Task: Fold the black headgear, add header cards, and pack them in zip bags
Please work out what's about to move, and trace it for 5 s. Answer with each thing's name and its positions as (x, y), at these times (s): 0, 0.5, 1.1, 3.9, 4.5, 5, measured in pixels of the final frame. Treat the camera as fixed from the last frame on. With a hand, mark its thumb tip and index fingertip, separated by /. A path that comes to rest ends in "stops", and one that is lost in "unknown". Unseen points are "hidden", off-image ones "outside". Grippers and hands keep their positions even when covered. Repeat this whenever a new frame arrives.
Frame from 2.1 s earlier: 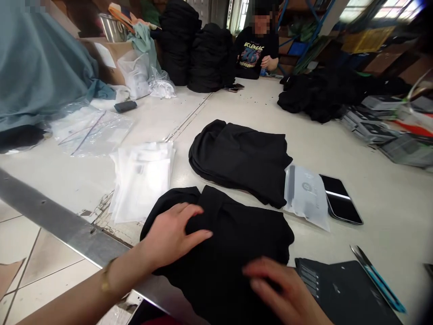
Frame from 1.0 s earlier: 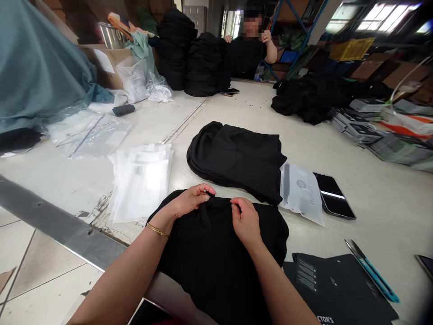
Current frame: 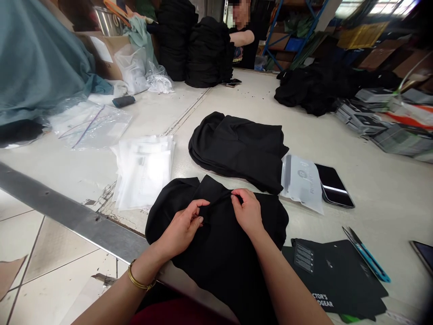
black headgear: (218, 237) (219, 236) (219, 237) (272, 117) (239, 148) (238, 148)
left hand: (202, 217)/(210, 203) (206, 222)/(216, 207) (184, 259)/(195, 241) unknown
right hand: (235, 195)/(231, 194) (244, 195)/(236, 188) (273, 229)/(271, 232) (427, 58)/(424, 45) (286, 187)/(273, 178) (278, 178)/(270, 174)

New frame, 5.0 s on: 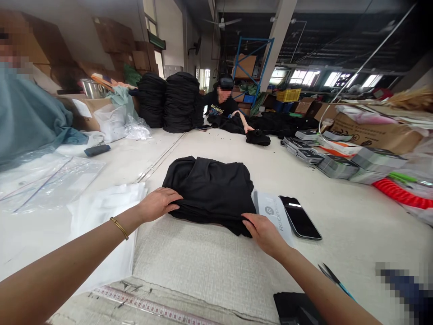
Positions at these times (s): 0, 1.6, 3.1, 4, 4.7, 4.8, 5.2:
black headgear: (210, 190) (188, 281) (192, 254) (175, 313) outside outside (209, 208)
left hand: (180, 206)/(185, 199) (181, 237)/(186, 232) (215, 177)/(214, 170) (163, 254)/(174, 241) (131, 290)/(129, 277) (127, 298)/(129, 279) (166, 184)/(164, 171)
right hand: (246, 220)/(240, 216) (239, 245)/(234, 240) (233, 222)/(227, 214) (255, 255)/(247, 239) (222, 274)/(224, 272) (225, 280)/(224, 276) (265, 183)/(263, 176)

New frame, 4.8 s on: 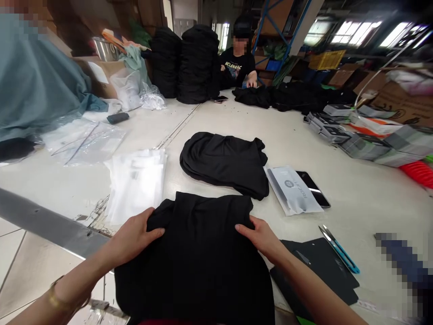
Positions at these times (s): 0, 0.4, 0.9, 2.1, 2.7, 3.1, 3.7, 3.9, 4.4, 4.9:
black headgear: (200, 255) (227, 168) (230, 157) (226, 163) stops
frosted ROCKBROS zip bag: (292, 190) (292, 190) (292, 190) (207, 256) (208, 246) (213, 243) (214, 241) (229, 221) (210, 230) (201, 254)
left hand: (163, 226)/(161, 217) (191, 144)/(188, 135) (205, 160)/(203, 147) (190, 222)/(190, 213) (192, 246)/(186, 233) (194, 291)/(190, 292) (211, 290)/(206, 304) (196, 310)/outside (206, 272)/(204, 288) (194, 322)/outside
right hand: (237, 224)/(235, 223) (284, 149)/(283, 144) (260, 197)/(254, 188) (248, 259)/(239, 254) (237, 240)/(248, 224) (256, 233)/(253, 233) (214, 282)/(217, 293) (252, 237)/(255, 244) (205, 265)/(208, 280) (239, 241)/(239, 242)

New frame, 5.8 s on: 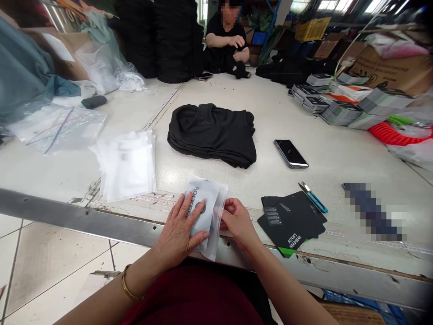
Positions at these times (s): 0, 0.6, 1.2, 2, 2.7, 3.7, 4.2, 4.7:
frosted ROCKBROS zip bag: (203, 211) (202, 210) (198, 212) (203, 214) (126, 157) stops
black header card: hidden hidden hidden hidden (224, 204) (275, 212) (272, 209) (270, 209)
black headgear: hidden hidden hidden hidden (222, 228) (227, 206) (228, 206) (203, 195)
left hand: (206, 232)/(204, 202) (204, 233)/(203, 203) (187, 204)/(189, 199) (183, 202)/(189, 205) (140, 169)/(130, 154) (226, 209)/(218, 186) (225, 211)/(215, 181) (174, 184)/(179, 177)
right hand: (216, 206)/(223, 204) (205, 210)/(205, 198) (203, 218)/(201, 199) (213, 213)/(211, 196) (230, 204)/(230, 193) (283, 213)/(292, 198) (267, 214)/(272, 203) (203, 236)/(198, 205)

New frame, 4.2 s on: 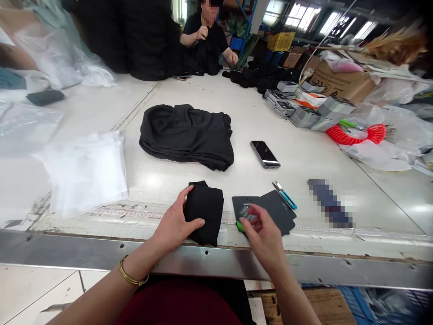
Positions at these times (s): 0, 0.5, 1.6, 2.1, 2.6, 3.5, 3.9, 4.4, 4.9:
black headgear: (204, 213) (176, 205) (138, 204) (144, 200) (150, 235) (145, 229) (146, 230) (146, 229) (149, 228)
left hand: (201, 219)/(191, 187) (142, 195)/(151, 186) (78, 221)/(33, 198) (99, 199)/(115, 195) (128, 209)/(133, 204) (133, 177)/(133, 192) (133, 176)/(133, 190) (132, 175)/(137, 186) (135, 176)/(138, 184)
right hand: (242, 217)/(247, 205) (173, 253)/(168, 218) (185, 198)/(183, 186) (196, 195)/(197, 197) (176, 198)/(174, 195) (152, 185)/(151, 178) (143, 180)/(144, 176) (138, 182)/(140, 175) (169, 199)/(169, 195)

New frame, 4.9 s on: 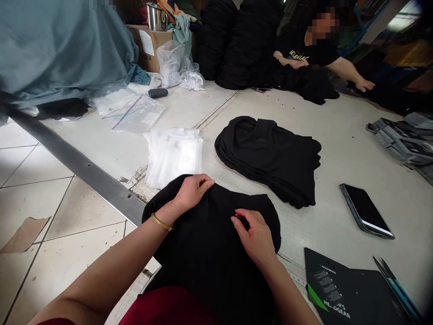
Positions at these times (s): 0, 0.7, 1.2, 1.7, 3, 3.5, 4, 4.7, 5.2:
black headgear: (213, 237) (220, 241) (216, 237) (239, 196) (227, 197) (227, 197) (227, 197) (237, 200) hidden
left hand: (216, 180)/(212, 187) (205, 228)/(214, 223) (171, 245)/(189, 242) (225, 175)/(216, 174) (219, 212)/(212, 216) (218, 210)/(212, 214) (217, 212)/(213, 216) (215, 169)/(213, 168) unknown
right hand: (237, 216)/(236, 211) (260, 250)/(260, 234) outside/(255, 310) (285, 186)/(282, 189) (245, 209)/(241, 207) (229, 205)/(230, 204) (228, 207)/(226, 206) (287, 188)/(284, 186) unknown

